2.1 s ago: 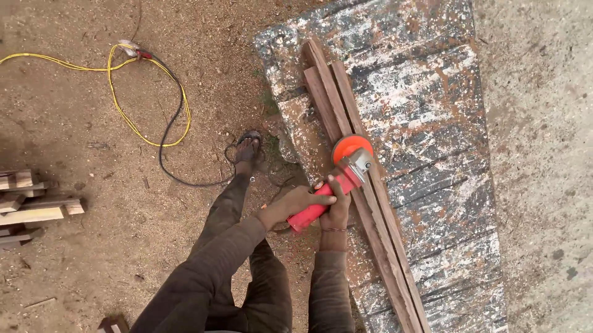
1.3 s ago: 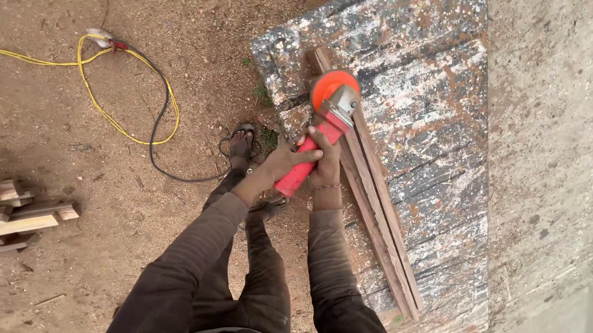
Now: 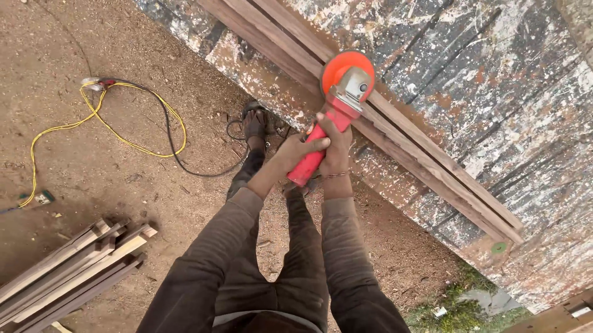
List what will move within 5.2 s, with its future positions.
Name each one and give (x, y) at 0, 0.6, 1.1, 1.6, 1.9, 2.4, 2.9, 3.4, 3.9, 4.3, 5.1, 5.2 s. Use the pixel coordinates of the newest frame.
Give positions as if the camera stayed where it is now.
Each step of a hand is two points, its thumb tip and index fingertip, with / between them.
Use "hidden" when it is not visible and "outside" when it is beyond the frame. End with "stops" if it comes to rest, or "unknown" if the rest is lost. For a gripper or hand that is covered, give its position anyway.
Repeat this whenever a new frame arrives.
red angle grinder with orange disc: (334, 116) (242, 103) (432, 232) (382, 196) (322, 164) (440, 228) (448, 234) (428, 229) (358, 197) (426, 232) (351, 147) (312, 123)
left hand: (325, 146)/(320, 150) (238, 139)/(251, 137) (410, 247)/(398, 239) (357, 213)/(349, 209) (303, 185)/(306, 182) (423, 239)/(411, 234) (433, 248)/(418, 242) (407, 240)/(396, 233) (341, 218)/(338, 213) (405, 246)/(393, 243) (343, 174)/(335, 171) (310, 150)/(308, 150)
right hand: (322, 118)/(328, 111) (229, 118)/(246, 95) (430, 236)/(429, 229) (391, 211)/(396, 197) (329, 187)/(331, 171) (448, 235)/(445, 224) (457, 245)/(456, 233) (444, 245)/(443, 231) (370, 219)/(369, 204) (438, 245)/(436, 232) (342, 154)/(343, 148) (300, 129)/(305, 119)

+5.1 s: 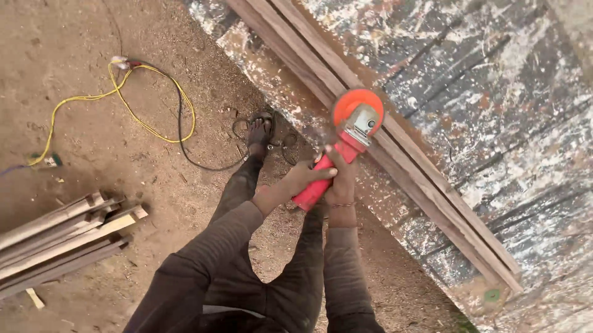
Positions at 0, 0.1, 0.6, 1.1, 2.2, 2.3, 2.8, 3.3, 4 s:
red angle grinder with orange disc: (343, 148) (307, 118) (209, 62) (234, 70) (280, 118) (288, 127) (247, 79) (323, 150) (294, 118)
left hand: (332, 174)/(328, 173) (301, 145)/(303, 148) (217, 86)/(233, 98) (236, 91)/(252, 105) (280, 141)/(287, 148) (288, 151)/(294, 158) (249, 105)/(264, 114) (318, 175)/(321, 178) (289, 144)/(298, 149)
right hand: (330, 150)/(333, 146) (291, 118)/(299, 111) (184, 62)/(195, 52) (211, 69)/(222, 63) (260, 116)/(270, 109) (268, 125)/(277, 118) (229, 84)/(240, 77) (306, 150)/(313, 143) (278, 121)/(289, 112)

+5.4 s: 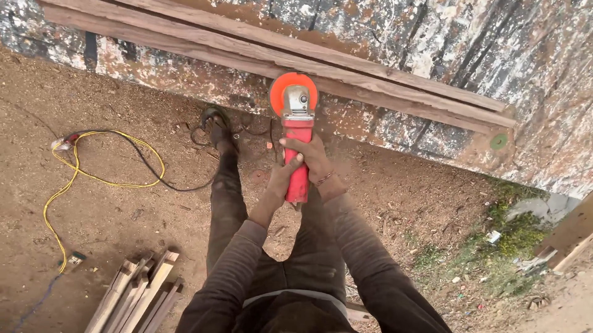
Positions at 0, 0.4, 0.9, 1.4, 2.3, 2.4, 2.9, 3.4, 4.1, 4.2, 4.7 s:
red angle grinder with orange disc: (296, 134) (316, 147) (270, 130) (353, 150) (315, 149) (308, 146) (362, 157) (385, 166) (433, 177) (435, 179) (443, 184)
left hand: (299, 156)/(303, 159) (315, 167)/(317, 171) (274, 152)/(283, 154) (351, 169)/(348, 173) (315, 171)/(316, 172) (309, 169)/(313, 172) (360, 178)/(355, 176) (378, 184)/(372, 189) (424, 193)/(413, 195) (427, 194)/(416, 196) (435, 198)/(418, 205)
right hand: (284, 141)/(290, 130) (304, 152)/(309, 139) (260, 140)/(265, 127) (348, 155)/(346, 149) (311, 159)/(313, 143) (303, 157)/(305, 144) (358, 165)/(358, 156) (391, 172)/(390, 161) (440, 183)/(433, 177) (442, 182)/(437, 177) (451, 185)/(447, 179)

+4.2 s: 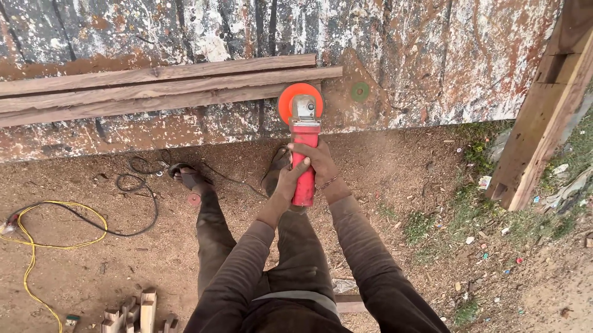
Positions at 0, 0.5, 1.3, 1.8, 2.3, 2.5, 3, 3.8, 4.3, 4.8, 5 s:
red angle grinder with orange disc: (304, 141) (322, 140) (310, 182) (258, 158) (255, 133) (256, 131) (239, 134) (174, 161) (119, 184) (97, 197) (83, 196)
black power cord: (144, 229) (144, 229) (144, 229) (143, 231) (151, 193) (150, 193) (133, 199) (47, 248) (3, 301) (24, 312) (17, 318)
left hand: (307, 160)/(310, 164) (325, 159)/(323, 172) (278, 210)/(274, 187) (186, 210)/(178, 187) (97, 213)/(91, 206) (94, 208)/(91, 203) (75, 217)/(70, 219) outside outside outside outside
right hand: (294, 146)/(295, 140) (313, 143)/(315, 135) (292, 175)/(296, 179) (256, 145)/(253, 147) (259, 122)/(253, 123) (260, 121)/(255, 121) (243, 122)/(237, 123) (180, 147)/(175, 145) (122, 170)/(119, 172) (98, 184)/(93, 179) (82, 184)/(80, 180)

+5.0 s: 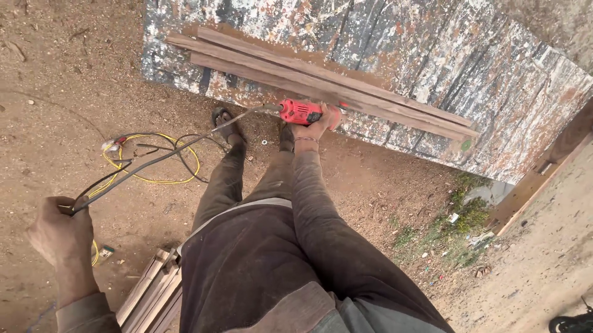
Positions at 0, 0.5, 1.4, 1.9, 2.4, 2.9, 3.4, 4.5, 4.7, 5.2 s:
red angle grinder with orange disc: (310, 113) (275, 106) (178, 69) (310, 113) (370, 157) (399, 176) (395, 206) (396, 122) (390, 109) (416, 112)
long grooved wooden beam: (329, 88) (329, 88) (329, 88) (329, 88) (329, 88) (329, 88) (385, 26) (279, 31) stops
black power cord: (88, 203) (37, 213) outside (263, 100) stops
left hand: (82, 202)/(74, 212) (37, 223)/(28, 232) (19, 260)/(14, 268) (142, 186)/(137, 175) (149, 169)/(140, 171) (245, 87)/(229, 67) (334, 58)/(353, 16) (382, 135)/(364, 118) (379, 135)/(367, 123) (405, 130)/(397, 115)
right hand: (324, 103)/(316, 99) (291, 97)/(283, 94) (197, 52)/(175, 50) (325, 103)/(310, 98) (388, 154)/(378, 145) (414, 178)/(404, 169) (410, 210)/(401, 201) (398, 116)/(394, 119) (391, 104)/(392, 107) (414, 110)/(412, 105)

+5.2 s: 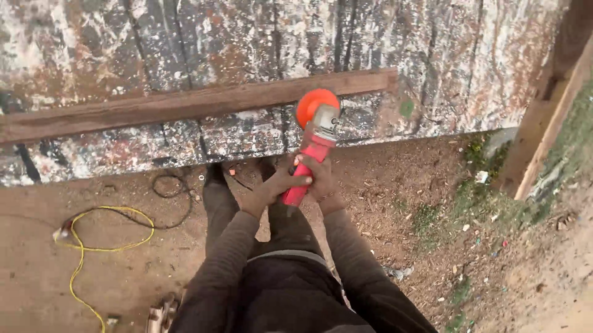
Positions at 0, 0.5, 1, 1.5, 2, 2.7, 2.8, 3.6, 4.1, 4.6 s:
red angle grinder with orange disc: (313, 150) (259, 148) (238, 159) (215, 159) (273, 124) (295, 108) (308, 100) (304, 97) (309, 96) (333, 80)
left hand: (308, 180)/(302, 155) (264, 176)/(266, 169) (244, 180)/(248, 175) (226, 184)/(231, 172) (270, 148)/(275, 150) (295, 129)/(298, 130) (304, 122)/(306, 123) (305, 118)/(309, 118) (309, 120)/(311, 121) (330, 103)/(331, 110)
right hand: (301, 157)/(302, 146) (242, 159)/(249, 144) (220, 172)/(228, 156) (205, 172)/(217, 152) (259, 132)/(264, 122) (287, 115)/(293, 108) (299, 105)/(302, 97) (300, 103)/(306, 93) (306, 103)/(309, 90) (327, 86)/(328, 78)

